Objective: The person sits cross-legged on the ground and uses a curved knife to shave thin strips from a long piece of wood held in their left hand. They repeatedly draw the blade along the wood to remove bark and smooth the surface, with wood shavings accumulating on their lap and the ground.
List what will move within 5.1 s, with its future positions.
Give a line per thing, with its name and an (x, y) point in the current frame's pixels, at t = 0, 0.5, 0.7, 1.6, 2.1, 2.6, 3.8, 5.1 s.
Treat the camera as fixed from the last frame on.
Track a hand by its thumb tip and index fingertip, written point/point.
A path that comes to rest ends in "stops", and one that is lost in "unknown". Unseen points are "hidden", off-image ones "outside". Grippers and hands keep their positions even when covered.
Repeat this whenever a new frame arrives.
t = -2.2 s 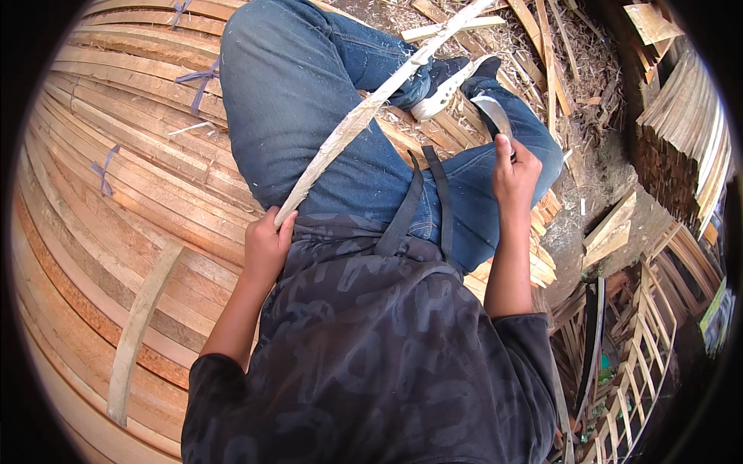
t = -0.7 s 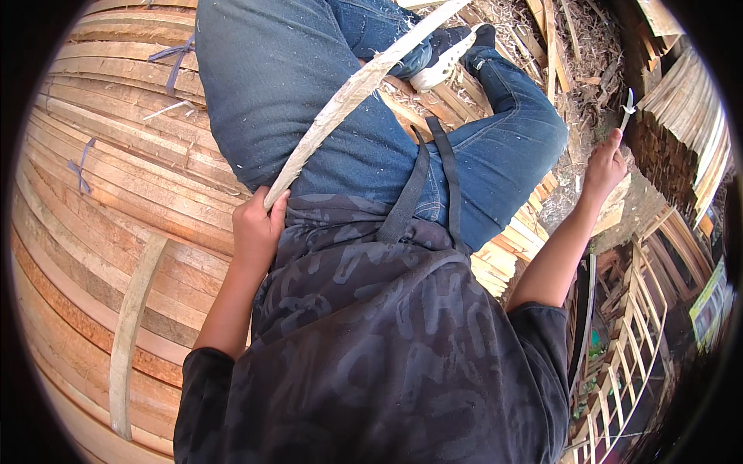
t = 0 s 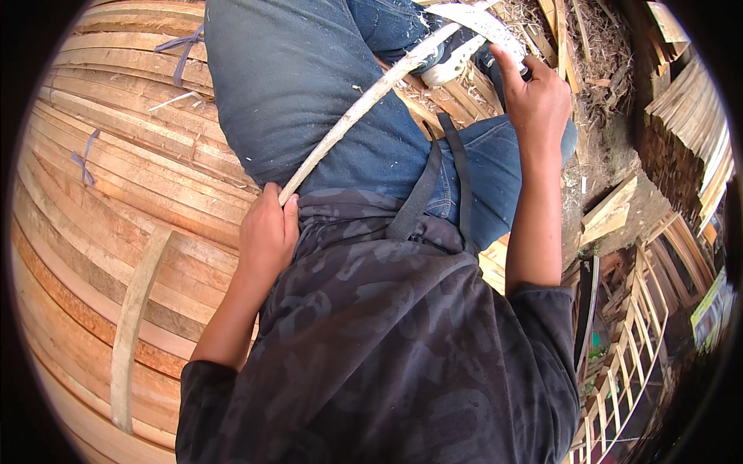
long pale wooden strip: (369, 100) (378, 93) (376, 89) (373, 88) (380, 84) (367, 80) (370, 85) (375, 82)
curved knife: (493, 31) (511, 35) (435, 56) (488, 30) (495, 35) (477, 82) (437, 65) (488, 34)
left hand: (293, 196)/(281, 202) (295, 200)/(282, 202) (295, 201)/(282, 203) (295, 201)/(282, 203) (293, 199)/(280, 203) (293, 199)/(280, 205) (299, 185)/(287, 188) (303, 183)/(289, 184)
right hand: (485, 51)/(519, 81) (490, 62)/(514, 83) (436, 77)/(480, 95) (471, 55)/(507, 73) (477, 56)/(489, 80) (476, 102)/(480, 125) (443, 84)/(471, 98) (465, 60)/(497, 69)

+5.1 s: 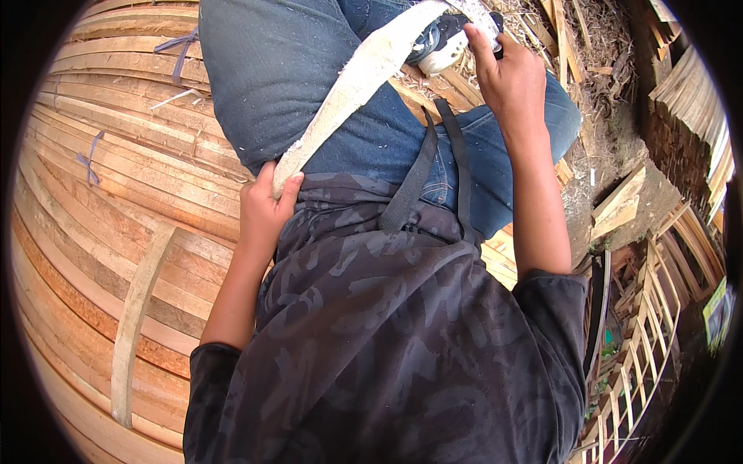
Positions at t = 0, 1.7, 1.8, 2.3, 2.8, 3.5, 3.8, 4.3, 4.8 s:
long pale wooden strip: (367, 70) (360, 78) (360, 77) (371, 74) (373, 73) (371, 69) (366, 73) (374, 74) (381, 79)
curved knife: (475, 14) (410, 51) (413, 48) (490, 24) (427, 39) (557, 7) (522, 52) (476, 28) (610, 55)
right hand: (453, 39)/(489, 50) (410, 70)/(452, 78) (412, 64)/(454, 69) (480, 34)/(502, 56) (439, 63)/(461, 102) (547, 13)/(550, 44) (521, 73)/(515, 108) (462, 40)/(500, 56) (601, 66)/(602, 95)

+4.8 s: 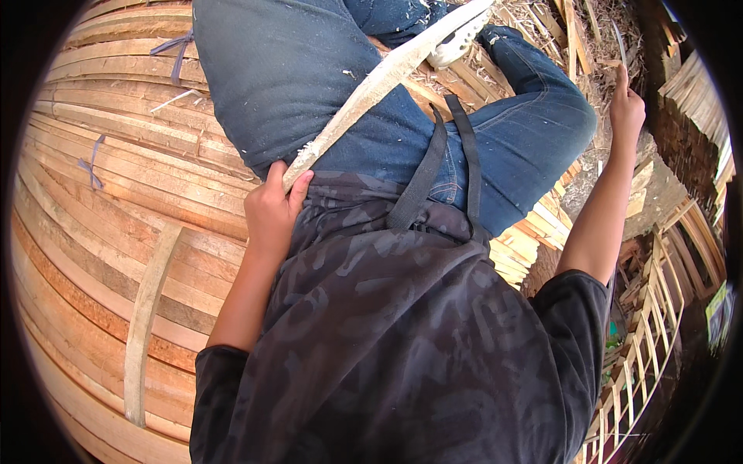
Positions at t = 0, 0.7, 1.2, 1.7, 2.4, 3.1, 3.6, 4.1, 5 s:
long pale wooden strip: (387, 73) (387, 68) (374, 61) (378, 63) (360, 64) (356, 64) (359, 63) (368, 55) (381, 60)
curved knife: (621, 51) (571, 5) (460, 16) (451, 27) (495, 60) (548, 13) (507, 8) outside (576, 6)
left hand: (308, 171)/(289, 177) (313, 168)/(293, 177) (311, 166)/(294, 170) (312, 163)/(296, 168) (299, 185)/(284, 197) (301, 172)/(291, 182) (303, 167)/(294, 179) (306, 164)/(297, 177) (311, 169)/(296, 180)
right hand: (612, 62)/(611, 90) (563, 17)/(570, 50) (459, 33)/(495, 48) (460, 48)/(499, 67) (473, 87)/(487, 98) (536, 20)/(545, 28) (507, 11)/(514, 14) (514, 10)/(523, 9) (558, 21)/(565, 47)

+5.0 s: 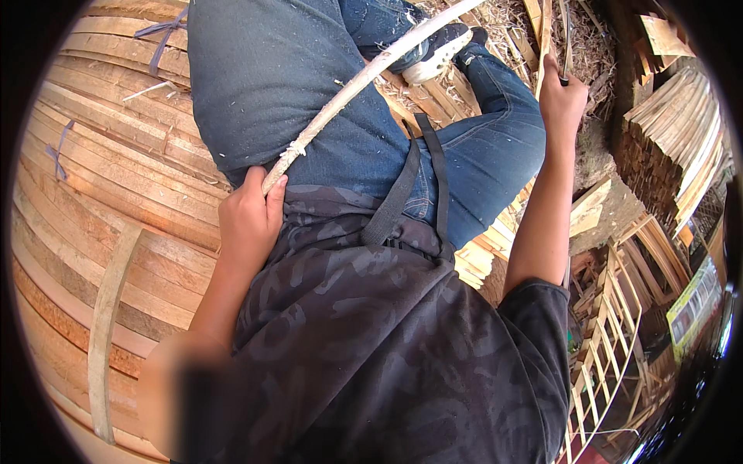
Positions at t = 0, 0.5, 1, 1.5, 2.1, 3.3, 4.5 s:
long pale wooden strip: (368, 73) (355, 63) (356, 68) (351, 64) (366, 62) (360, 67) (385, 65)
curved knife: (565, 42) (469, 32) (442, 36) (427, 32) (534, 30) (446, 29) (504, 44)
right hand: (545, 54)/(546, 78) (471, 42)/(479, 44) (456, 59)/(465, 57) (450, 50)/(461, 46) (516, 31)/(523, 36) (478, 44)/(489, 49) (527, 64)/(535, 63)

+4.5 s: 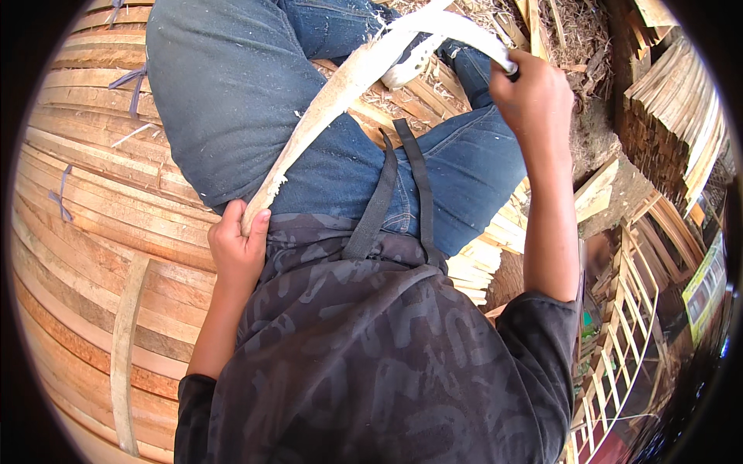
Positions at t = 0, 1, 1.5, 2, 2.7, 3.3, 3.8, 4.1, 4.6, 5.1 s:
long pale wooden strip: (351, 79) (347, 72) (353, 79) (357, 76) (359, 87) (309, 85) (299, 77) (317, 84) (306, 71) (319, 79)
curved knife: (474, 35) (521, 3) outside (540, 21) (446, 51) (388, 63) (393, 23) (537, 20) (429, 13) (392, 39)
left hand: (265, 209)/(248, 224) (271, 203)/(251, 224) (265, 203)/(249, 229) (263, 201)/(252, 227) (264, 213)/(246, 232) (253, 214)/(245, 226) (258, 207)/(250, 217) (258, 209)/(250, 216) stops
right hand: (501, 54)/(511, 51) (514, 4)/(526, 8) (499, 16)/(509, 13) (537, 45)/(540, 56) (436, 73)/(450, 94) (414, 90)/(430, 94) (435, 40)/(446, 34) (515, 22)/(524, 37) (467, 11)/(477, 14) (430, 51)/(441, 50)

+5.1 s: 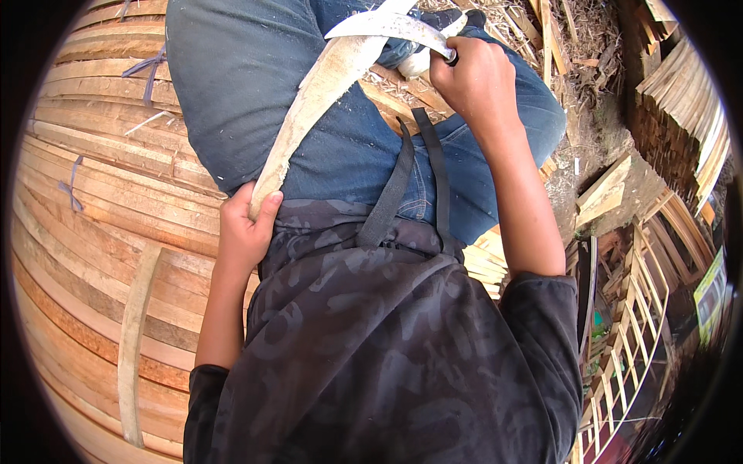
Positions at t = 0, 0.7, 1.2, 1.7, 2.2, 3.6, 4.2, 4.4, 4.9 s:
long pale wooden strip: (337, 67) (345, 66) (342, 63) (360, 64) (346, 68) (364, 65) (370, 62) stops
curved knife: (409, 29) (458, 7) outside (535, 7) (434, 28) (636, 57) (557, 19) (559, 24) (592, 33)
left hand: (278, 192)/(272, 200) (274, 194)/(271, 202) (279, 191)/(273, 202) (282, 186)/(275, 203) (280, 187)/(271, 213) (278, 184)/(260, 215) stops
right hand: (446, 41)/(456, 41) outside (486, 10)/(492, 9) (507, 2)/(513, 11) (481, 27)/(494, 29) (600, 55)/(595, 78) (526, 44)/(537, 64) (521, 50)/(528, 57) (542, 47)/(550, 57)

